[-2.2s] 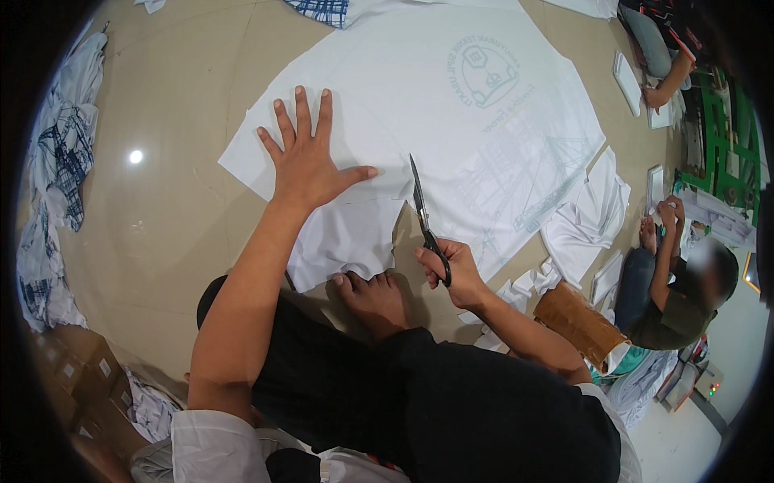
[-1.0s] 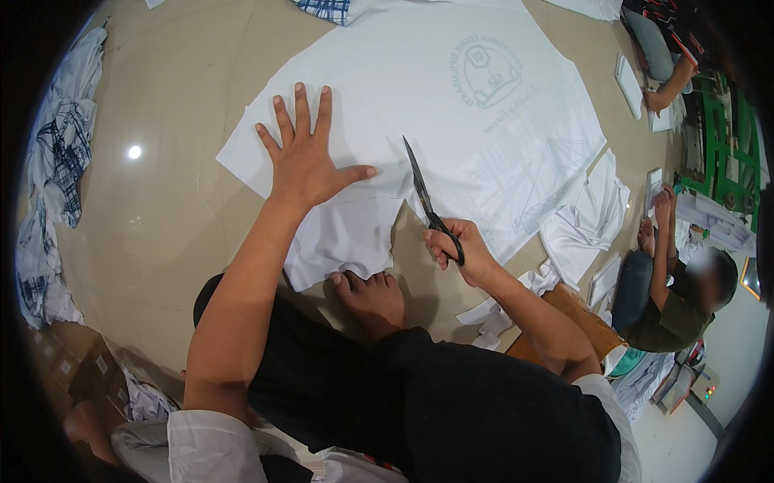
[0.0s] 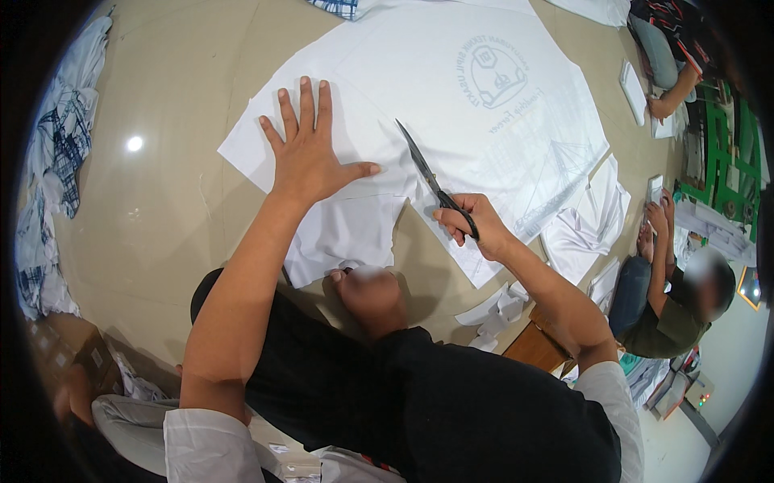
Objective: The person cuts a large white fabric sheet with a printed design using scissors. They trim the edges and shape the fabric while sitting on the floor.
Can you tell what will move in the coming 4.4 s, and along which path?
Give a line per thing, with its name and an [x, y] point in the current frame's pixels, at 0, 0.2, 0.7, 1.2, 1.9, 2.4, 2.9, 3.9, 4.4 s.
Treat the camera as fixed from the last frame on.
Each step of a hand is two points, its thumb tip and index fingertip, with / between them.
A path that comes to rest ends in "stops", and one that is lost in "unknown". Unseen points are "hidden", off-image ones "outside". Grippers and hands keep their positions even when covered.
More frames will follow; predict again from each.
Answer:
black scissors: [434, 185] [433, 181] [431, 171] [429, 168] [421, 154] [410, 140] [404, 125] [389, 112] [380, 106]
right hand: [435, 213]/[447, 225] [433, 210]/[446, 221] [434, 202]/[446, 210] [432, 198]/[451, 206] [424, 187]/[443, 194] [416, 171]/[438, 179] [411, 155]/[431, 163] [397, 140]/[421, 150] [386, 131]/[411, 142]

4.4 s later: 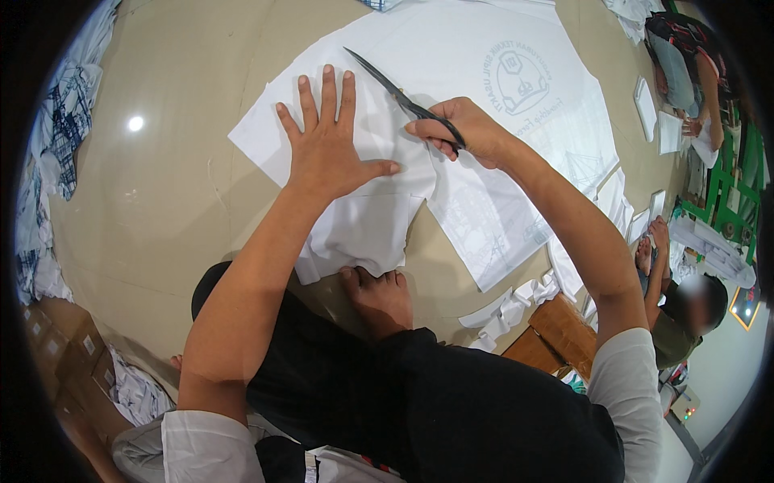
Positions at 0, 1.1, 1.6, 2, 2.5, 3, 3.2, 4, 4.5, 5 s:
black scissors: [404, 101] [473, 89] [517, 202] [551, 209] [583, 164] [590, 148] [600, 145] [432, 277] [430, 258] [426, 254]
white fabric panel with printed logo: [490, 128] [490, 128] [530, 121] [525, 128] [513, 128] [518, 113] [501, 117] [531, 131] [526, 134] [526, 137]
plain white fabric offcut: hidden [256, 160] [216, 146] stops
left hand: [391, 167]/[347, 75] [256, 109]/[243, 66] [452, 69]/[478, 53] [432, 71]/[430, 32] [476, 114]/[489, 79] outside [430, 95]/[431, 54] [426, 208]/[415, 222] stops
right hand: [408, 128]/[432, 141] [461, 125]/[484, 129] [499, 214]/[527, 212] [538, 219]/[560, 209] [567, 171]/[586, 174] [574, 154]/[596, 156] [582, 154]/[602, 158] [426, 301]/[425, 311] [422, 278]/[423, 292] [417, 275]/[420, 289]

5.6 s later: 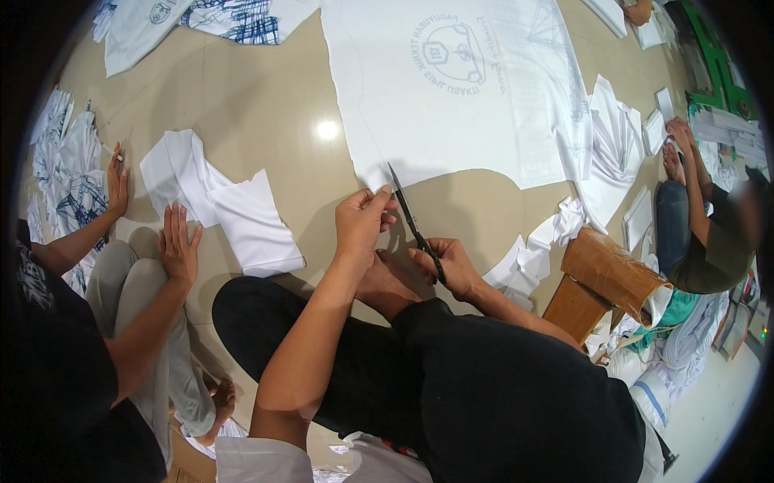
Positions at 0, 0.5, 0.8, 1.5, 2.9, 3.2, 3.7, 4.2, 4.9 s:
black scissors: [414, 228] [412, 226] [410, 217] [405, 204] [395, 180] [394, 179] [387, 165] [388, 157] [377, 170]
left hand: [389, 187]/[391, 200] [387, 187]/[389, 200] [387, 187]/[388, 199] [387, 187]/[388, 200] [386, 189]/[384, 206] [385, 190]/[382, 206] [384, 190]/[384, 206] [386, 190]/[384, 204] [316, 159]/[320, 147]
right hand: [410, 251]/[423, 266] [409, 249]/[422, 264] [406, 240]/[419, 255] [401, 227]/[414, 242] [390, 198]/[404, 216] [388, 198]/[400, 215] [383, 186]/[395, 201] [383, 177]/[394, 194] [372, 188]/[386, 205]

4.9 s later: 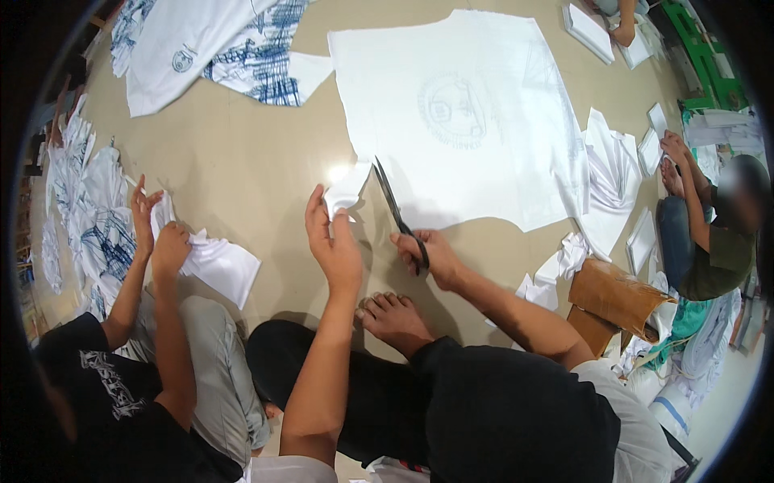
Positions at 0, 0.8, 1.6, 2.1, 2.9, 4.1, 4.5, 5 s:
black scissors: [398, 219] [376, 195] [375, 190] [373, 191] [379, 198] [388, 183] [392, 185] [394, 174]
left hand: [344, 209]/[347, 198] [321, 185]/[330, 181] [323, 187]/[329, 183] [322, 186]/[329, 185] stops
right hand: [395, 235]/[407, 250] [361, 208]/[361, 230] [361, 205]/[356, 224] [358, 205]/[356, 225] [363, 214]/[367, 231] [380, 202]/[385, 217] [384, 207]/[391, 219] [389, 197]/[396, 209]

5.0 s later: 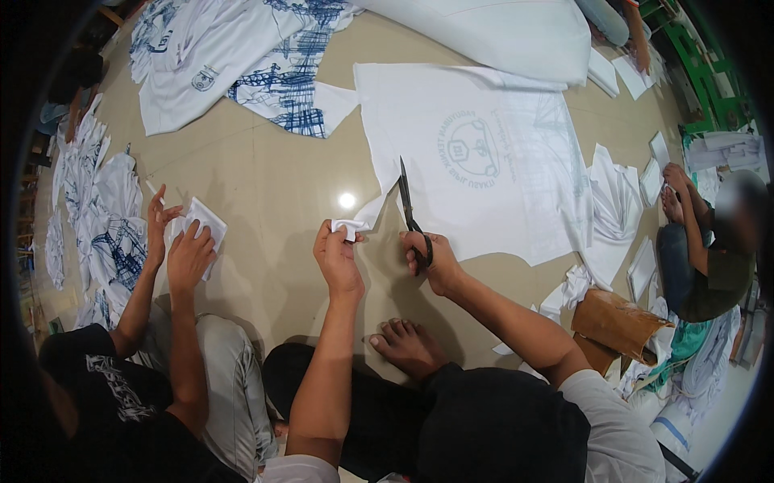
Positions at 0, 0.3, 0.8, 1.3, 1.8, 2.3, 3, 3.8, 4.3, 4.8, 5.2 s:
black scissors: [409, 215] [408, 214] [408, 214] [409, 202] [413, 201] [413, 189] [413, 180] [412, 167] [414, 166] [414, 160] [414, 158]
right hand: [403, 236]/[409, 248] [403, 233]/[411, 247] [403, 234]/[410, 246] [405, 219]/[410, 234] [408, 219]/[416, 232] [409, 207]/[420, 219] [411, 195]/[425, 207] [414, 184]/[426, 193] [416, 184]/[425, 192] [417, 176]/[425, 186] [419, 174]/[427, 182]

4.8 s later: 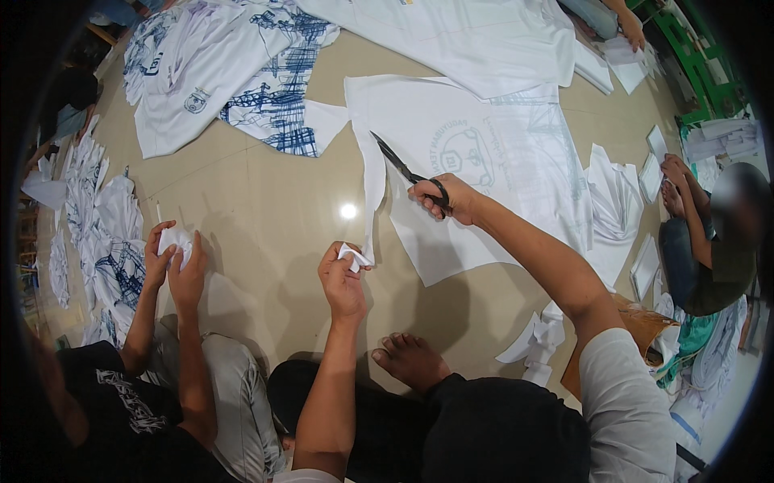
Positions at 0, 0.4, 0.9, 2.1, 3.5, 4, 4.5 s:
black scissors: [408, 174] [408, 172] [408, 171] [380, 179] [375, 169] [375, 157] [375, 144]
left hand: [345, 258]/[355, 255] [346, 258]/[355, 255] [344, 258]/[354, 256] [283, 242]/[292, 238] stops
right hand: [411, 191]/[420, 199] [413, 188]/[422, 195] [416, 189]/[429, 194] [373, 192]/[381, 205] [362, 182]/[369, 192] [364, 170]/[370, 180] [363, 155]/[371, 167]

